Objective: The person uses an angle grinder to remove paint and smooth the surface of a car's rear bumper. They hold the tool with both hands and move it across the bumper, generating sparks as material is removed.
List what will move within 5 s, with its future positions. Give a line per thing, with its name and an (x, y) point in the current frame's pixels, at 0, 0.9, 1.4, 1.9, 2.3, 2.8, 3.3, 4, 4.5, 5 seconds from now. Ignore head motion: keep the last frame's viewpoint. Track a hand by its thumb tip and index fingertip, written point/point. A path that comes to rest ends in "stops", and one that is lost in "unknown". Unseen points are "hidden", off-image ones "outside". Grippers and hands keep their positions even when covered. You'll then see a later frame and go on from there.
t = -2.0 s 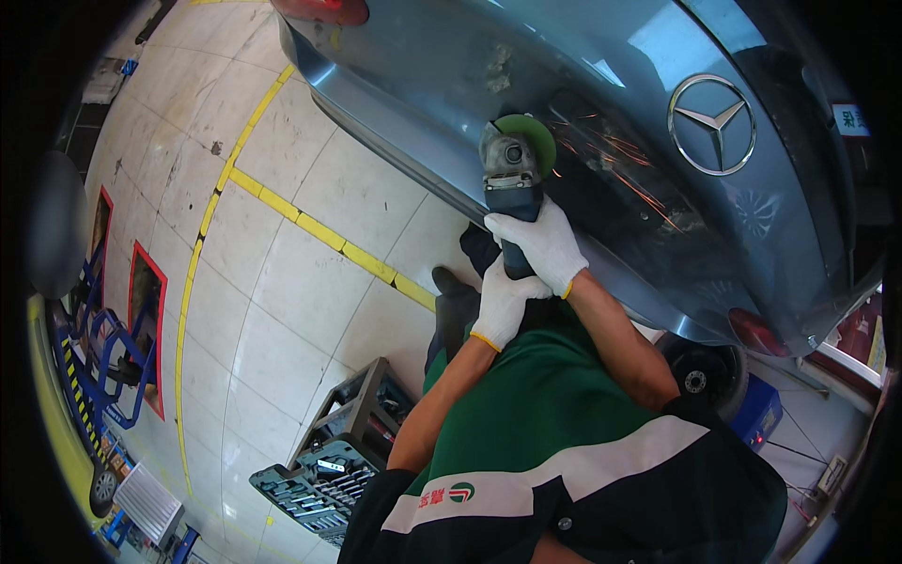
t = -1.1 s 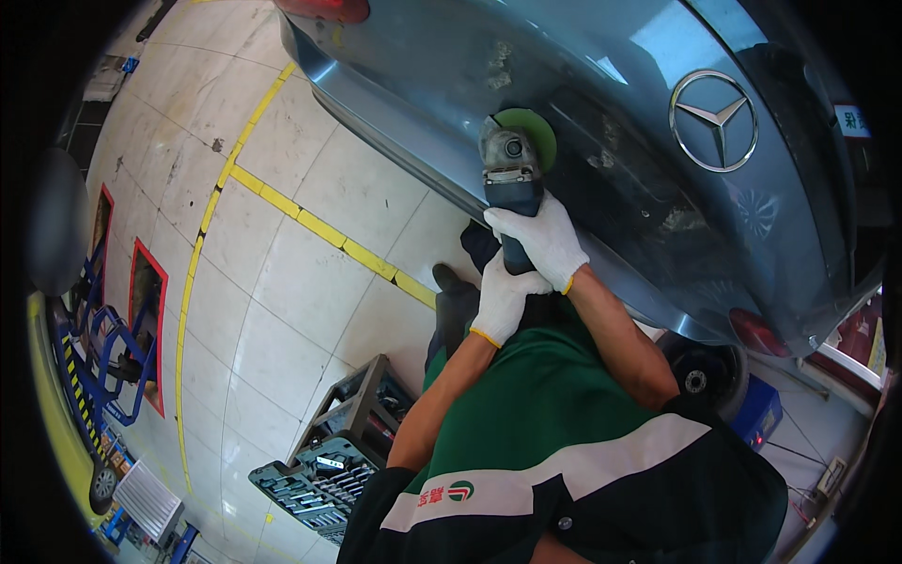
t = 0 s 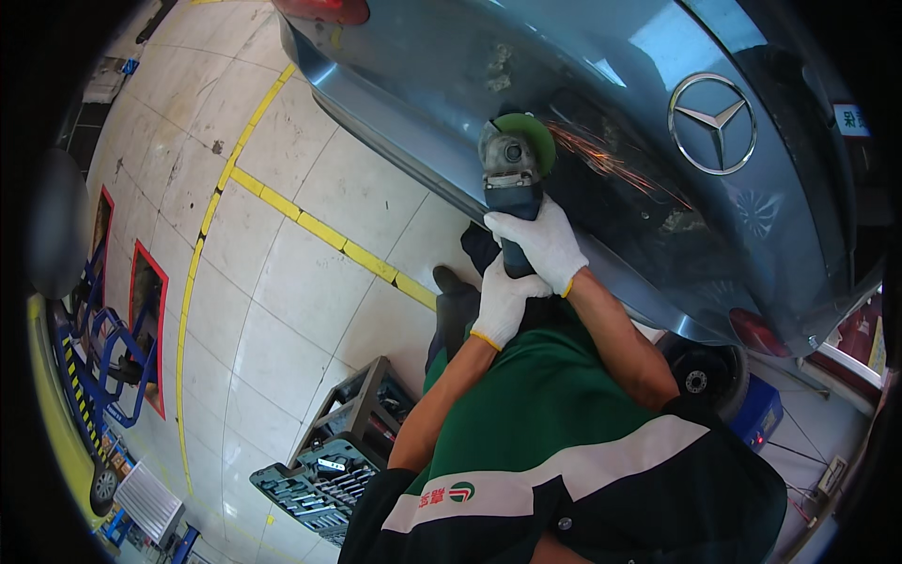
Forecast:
angle grinder with green disc: (513, 182) (513, 184) (513, 183) (495, 204) (501, 194) (507, 184) stops
left hand: (545, 276)/(538, 252) (544, 278)/(539, 255) (544, 278)/(539, 253) (534, 300)/(523, 273) (532, 293)/(523, 269) (532, 286)/(526, 262) stops
right hand: (491, 219)/(501, 207) (492, 219)/(502, 207) (491, 219)/(502, 207) (475, 244)/(493, 216) (476, 233)/(491, 212) (482, 222)/(493, 207) stops

